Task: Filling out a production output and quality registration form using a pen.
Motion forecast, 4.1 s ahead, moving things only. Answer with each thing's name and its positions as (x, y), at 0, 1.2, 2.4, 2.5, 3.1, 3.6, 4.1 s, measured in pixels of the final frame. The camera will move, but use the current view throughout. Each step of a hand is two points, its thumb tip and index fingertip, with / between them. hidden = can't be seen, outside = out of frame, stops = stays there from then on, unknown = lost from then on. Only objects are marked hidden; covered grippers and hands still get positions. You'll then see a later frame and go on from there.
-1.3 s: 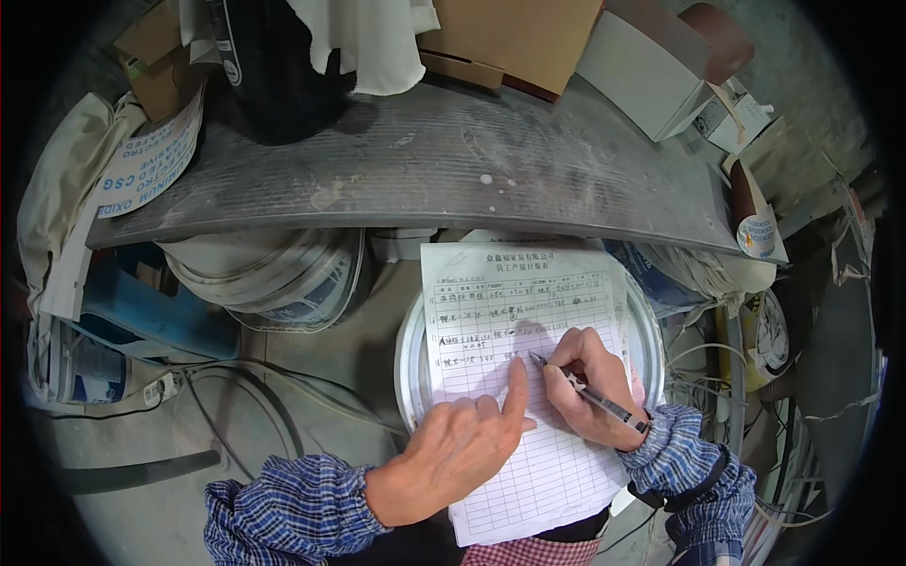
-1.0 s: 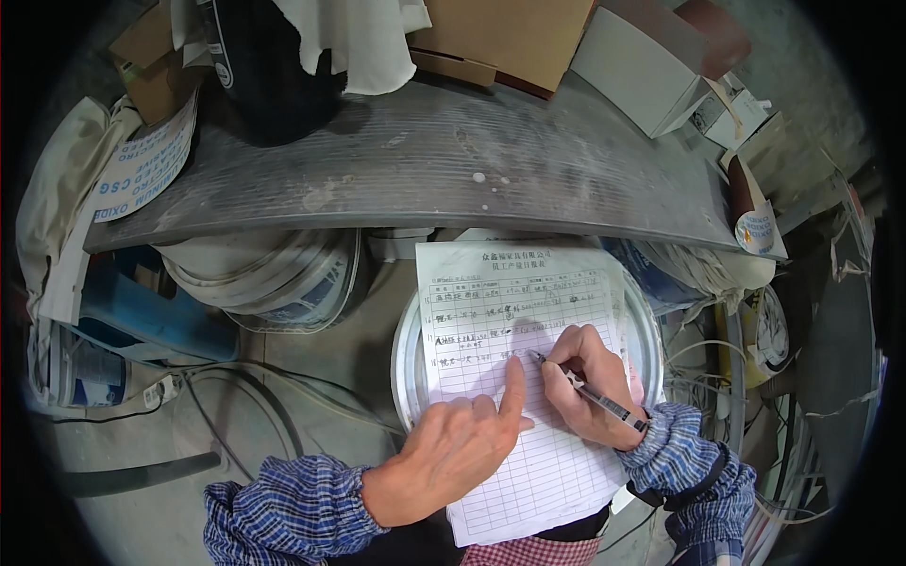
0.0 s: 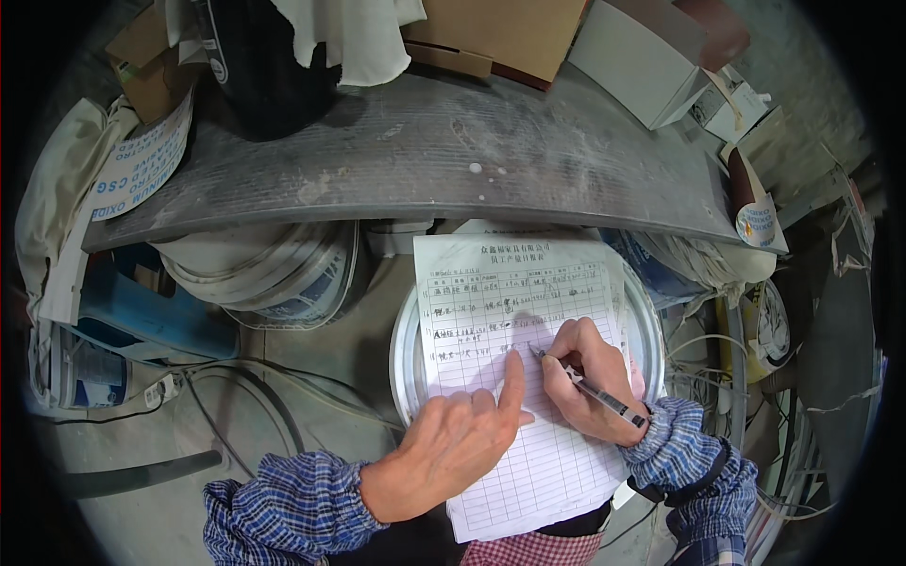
black and clear pen: (587, 386) (621, 376) (611, 369) (610, 369) (604, 371) (602, 371) (609, 368)
left hand: (525, 423)/(512, 357) (521, 409)/(531, 360) (544, 398)/(535, 357) stops
right hand: (546, 366)/(561, 354) (584, 369)/(589, 349) (567, 361)/(578, 350) stops

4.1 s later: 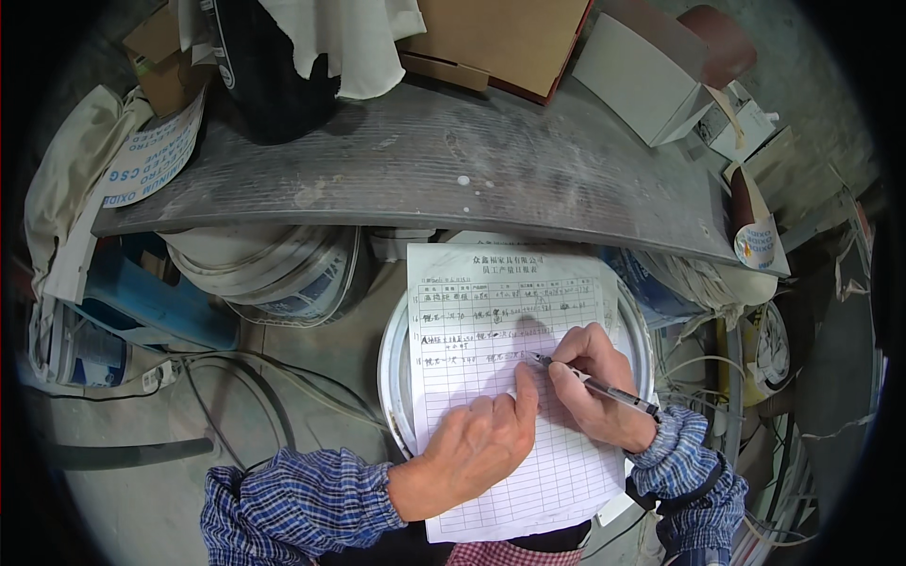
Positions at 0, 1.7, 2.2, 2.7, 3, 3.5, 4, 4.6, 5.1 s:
black and clear pen: (595, 383) hidden (592, 386) (596, 387) (596, 388) (598, 383) (620, 368) (660, 389) (638, 564)
left hand: (525, 411)/(518, 368) (527, 412)/(520, 369) (527, 411)/(520, 368) (526, 411)/(518, 368) (527, 411)/(519, 368) (525, 411)/(518, 366) (529, 411)/(519, 379) outside/(553, 565) (575, 547)/(573, 533)

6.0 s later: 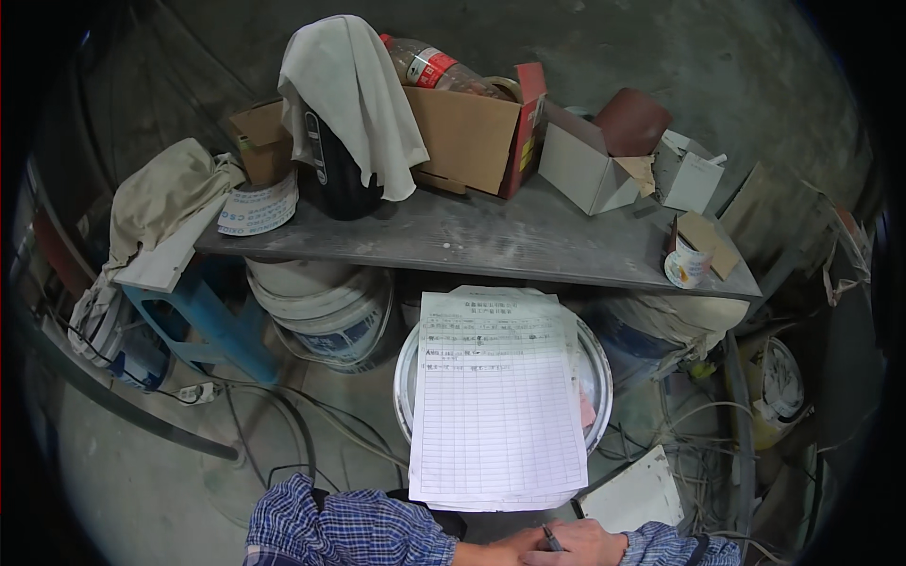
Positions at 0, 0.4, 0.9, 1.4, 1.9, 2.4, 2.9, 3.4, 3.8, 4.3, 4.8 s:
black and clear pen: (556, 549) (563, 538) (561, 532) (562, 535) (562, 531) stops
left hand: (557, 564)/(571, 542) (556, 554)/(559, 551) (550, 553)/(556, 555) (546, 550)/(547, 556) (549, 545)/(550, 556) (555, 542)/(554, 555) (558, 540)/(556, 554) (555, 541)/(553, 557) (561, 538)/(558, 556) stops
right hand: outside/(523, 559) (533, 554)/(525, 540) (533, 546)/(525, 530) (530, 548)/(522, 529) (536, 540)/(523, 527) (542, 532)/(528, 524) (540, 537)/(528, 527) (540, 534)/(529, 524) stops

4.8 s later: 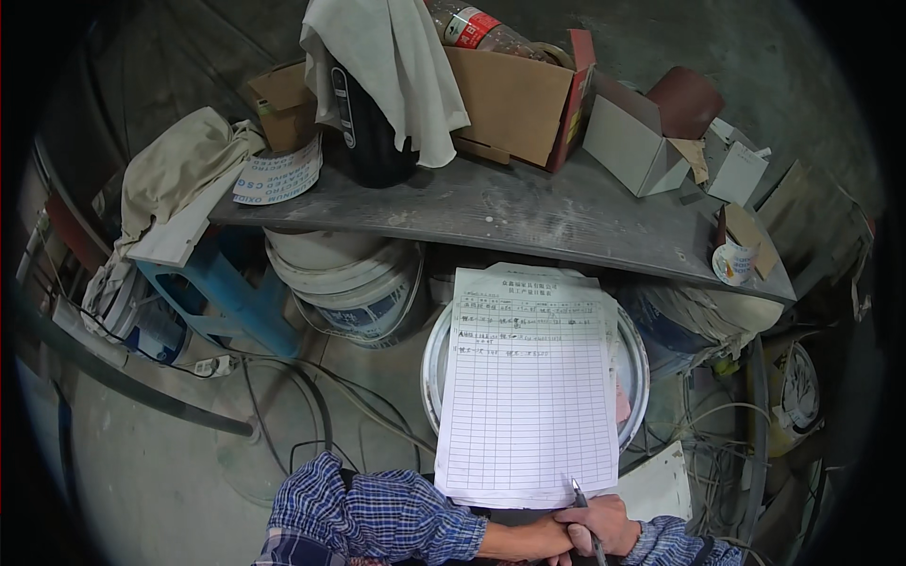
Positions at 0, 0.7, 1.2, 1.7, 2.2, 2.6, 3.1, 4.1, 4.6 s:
left hand: (579, 532)/(577, 547) (574, 535)/(565, 555) (579, 533)/(572, 552) (573, 529)/(563, 552) (575, 531)/(573, 549) (577, 532)/(574, 551) (577, 532)/(574, 550) (570, 533)/(561, 551) (564, 538)/(556, 553)

